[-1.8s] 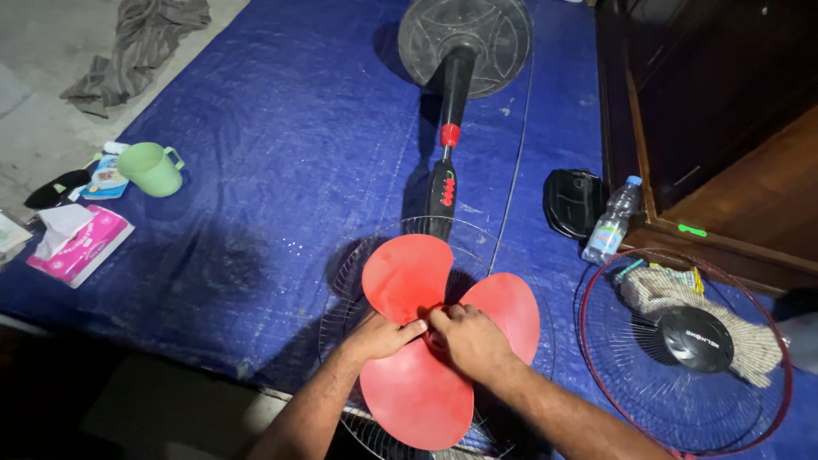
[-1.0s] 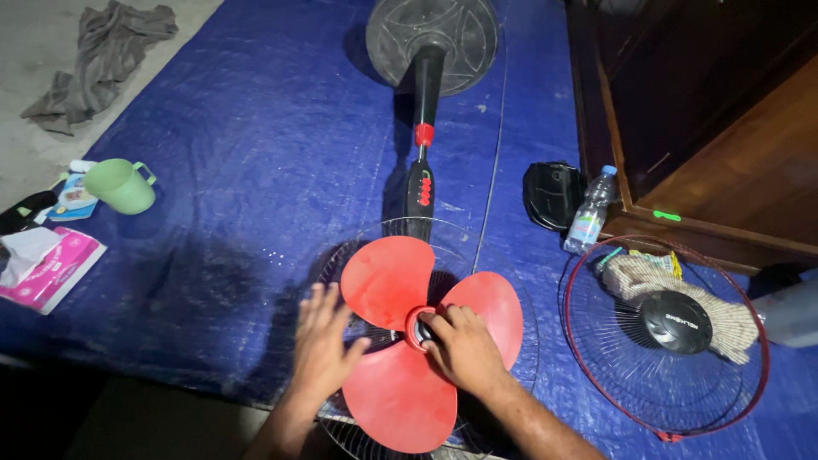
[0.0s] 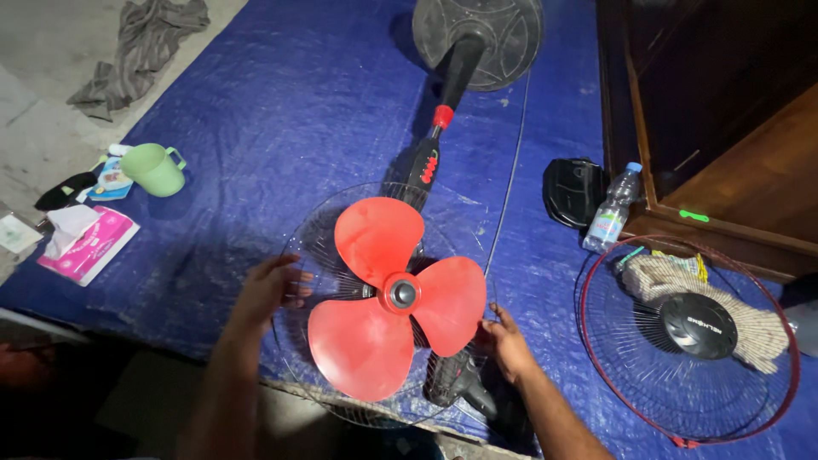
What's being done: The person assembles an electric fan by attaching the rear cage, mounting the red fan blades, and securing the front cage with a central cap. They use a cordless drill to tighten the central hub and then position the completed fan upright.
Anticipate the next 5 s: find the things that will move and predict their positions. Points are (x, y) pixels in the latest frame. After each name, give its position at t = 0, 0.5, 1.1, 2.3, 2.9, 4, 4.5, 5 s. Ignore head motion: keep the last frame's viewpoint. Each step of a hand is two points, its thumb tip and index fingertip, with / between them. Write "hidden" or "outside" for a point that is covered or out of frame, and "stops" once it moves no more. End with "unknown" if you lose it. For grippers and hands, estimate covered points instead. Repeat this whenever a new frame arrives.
black pedestal fan with red blades: (415, 185) (419, 188) (418, 197) (426, 198) stops
red-rimmed front fan cage: (691, 332) (691, 332) (691, 332) (685, 331) (694, 330) (467, 306) (429, 317) (435, 312)
black cordless drill: (473, 394) (474, 395) (539, 368) (541, 353) stops
left hand: (290, 269)/(297, 258) (293, 269)/(304, 260) (308, 278)/(314, 266) (319, 283)/(324, 275) (320, 285)/(325, 276) (347, 277)/(341, 245) (309, 280)/(311, 255) (322, 272)/(323, 247)
right hand: (487, 325)/(489, 305) (489, 406)/(479, 362) (549, 396)/(557, 348) (671, 392)/(680, 412) (688, 391)/(683, 413) (558, 340)/(543, 359) (507, 355)/(487, 354) (507, 352)/(493, 353)

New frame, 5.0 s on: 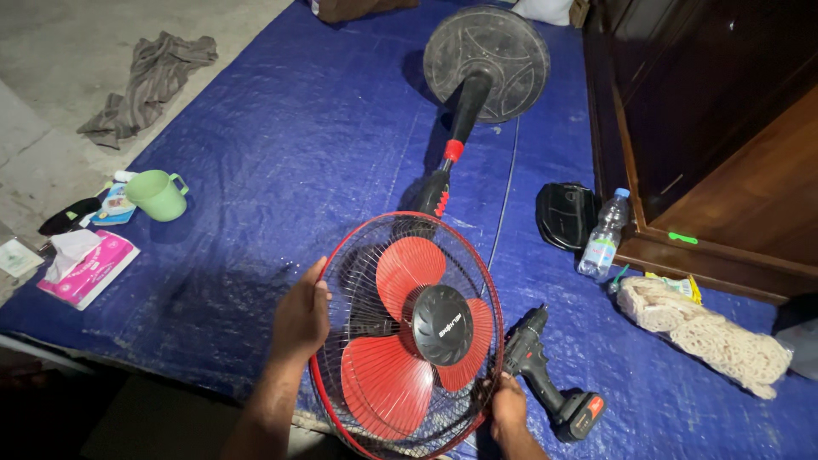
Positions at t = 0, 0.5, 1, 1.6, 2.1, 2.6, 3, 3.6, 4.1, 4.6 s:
black cordless drill: (538, 373) (546, 369) (567, 360) stops
right hand: (503, 372)/(490, 373) (509, 361)/(504, 359) (490, 376)/(485, 378) (491, 378)/(478, 379) (486, 376)/(480, 379) (498, 382)/(495, 385) (497, 381)/(499, 384) (502, 377)/(500, 382) (501, 366)/(488, 372) (500, 365)/(492, 370)

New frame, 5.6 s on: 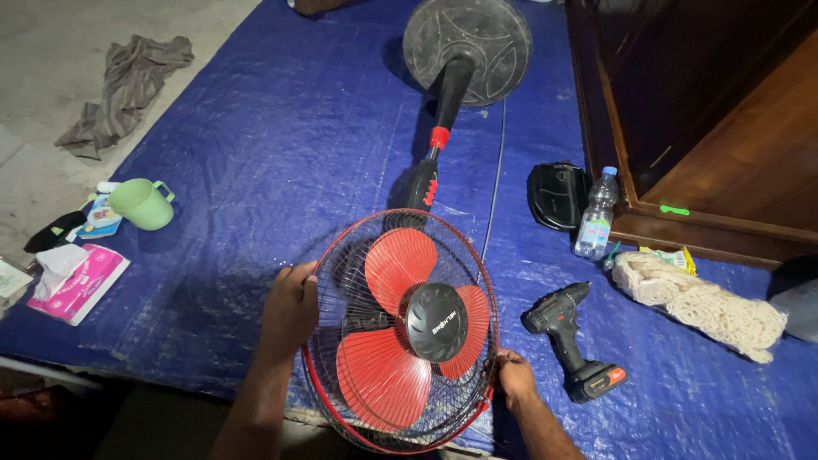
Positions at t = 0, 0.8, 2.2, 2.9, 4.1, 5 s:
left hand: (310, 276)/(316, 263) (314, 283)/(316, 265) (313, 297)/(315, 276) (312, 371)/(301, 347) (354, 423)/(347, 391) (381, 437)/(367, 396)
right hand: (498, 350)/(489, 352) (501, 351)/(489, 350) (504, 353)/(485, 358) (502, 360)/(480, 369) (487, 395)/(479, 377) (474, 410)/(482, 373)

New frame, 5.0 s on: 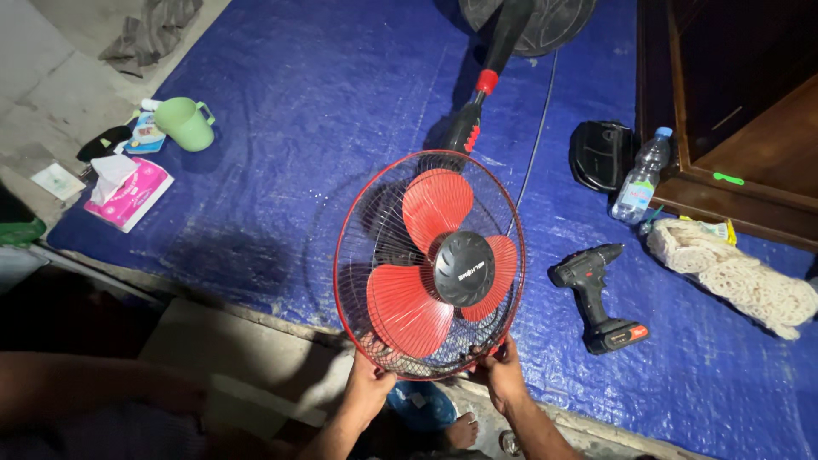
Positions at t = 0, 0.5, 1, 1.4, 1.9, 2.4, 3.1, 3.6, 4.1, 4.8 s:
red-rimmed front fan cage: (454, 268) (452, 270) (454, 266) (452, 266) (447, 265) (447, 263) (445, 258) (443, 254) stops
left hand: (393, 374)/(383, 336) (407, 379)/(392, 343) (411, 380)/(410, 360) (412, 381)/(412, 364) (418, 376)/(416, 356) (418, 375)/(415, 353) (444, 379)/(441, 353) stops
right hand: (483, 361)/(495, 328) (477, 364)/(479, 347) (477, 365)/(482, 345) (481, 362)/(483, 349) (502, 333)/(495, 334) (502, 334)/(494, 331) (500, 340)/(496, 325) (511, 333)/(499, 325) stops

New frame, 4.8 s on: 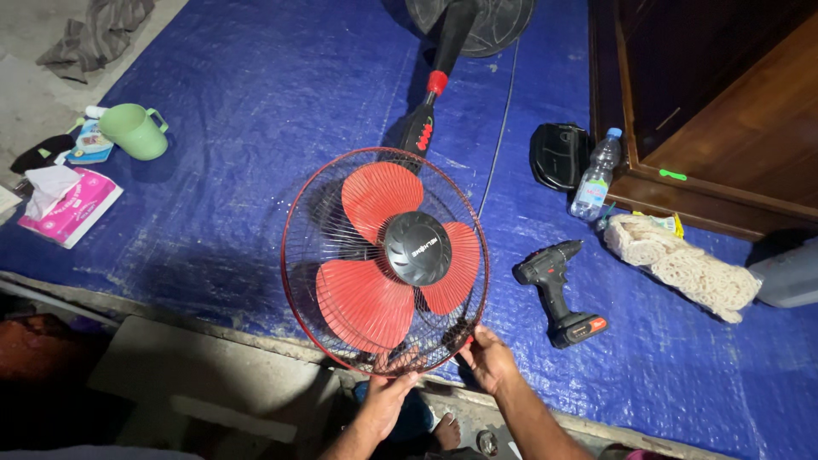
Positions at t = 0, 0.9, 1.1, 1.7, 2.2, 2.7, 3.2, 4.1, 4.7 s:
black pedestal fan with red blades: (415, 141) (416, 142) (413, 143) (411, 141) (421, 135) (424, 124) (437, 117) (437, 115) (430, 108)
red-rimmed front fan cage: (408, 252) (418, 261) (413, 262) (410, 265) (412, 265) (417, 254) (424, 247) (424, 248) (422, 242)
left hand: (414, 376)/(408, 351) (407, 378)/(395, 344) (393, 371)/(376, 337) (386, 352)/(367, 322) (367, 325)/(341, 305) (408, 288)/(374, 254) (424, 209)/(393, 167) (423, 204)/(395, 163) (419, 201)/(394, 167)
right hand: (479, 327)/(466, 325) (472, 318)/(460, 321) (464, 317)/(465, 317) (460, 220)/(471, 206) (448, 193)/(458, 174) (423, 187)/(425, 149) (407, 201)/(396, 153) (408, 200)/(396, 156) (422, 162)/(397, 145)

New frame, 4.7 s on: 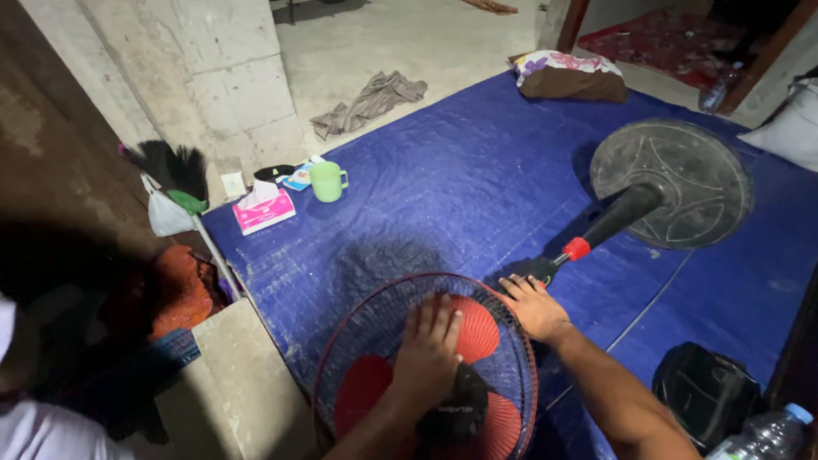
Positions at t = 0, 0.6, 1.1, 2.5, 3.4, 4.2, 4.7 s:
black pedestal fan with red blades: (532, 275) (532, 269) (529, 270) (557, 175) (546, 169) (572, 176) (580, 189)
red-rimmed front fan cage: (440, 397) (432, 373) (410, 360) outside outside outside outside
left hand: (463, 355)/(456, 309) (499, 343)/(498, 292) (497, 332)/(493, 283) (569, 131)/(577, 27) (611, 112)/outside (621, 135)/(685, 40) (647, 142)/(722, 57)
right hand: (507, 317)/(491, 288) (505, 314)/(491, 286) (486, 308)/(480, 286) (494, 119)/(523, 93) (536, 82)/(574, 78) (535, 132)/(576, 100) (548, 146)/(588, 104)

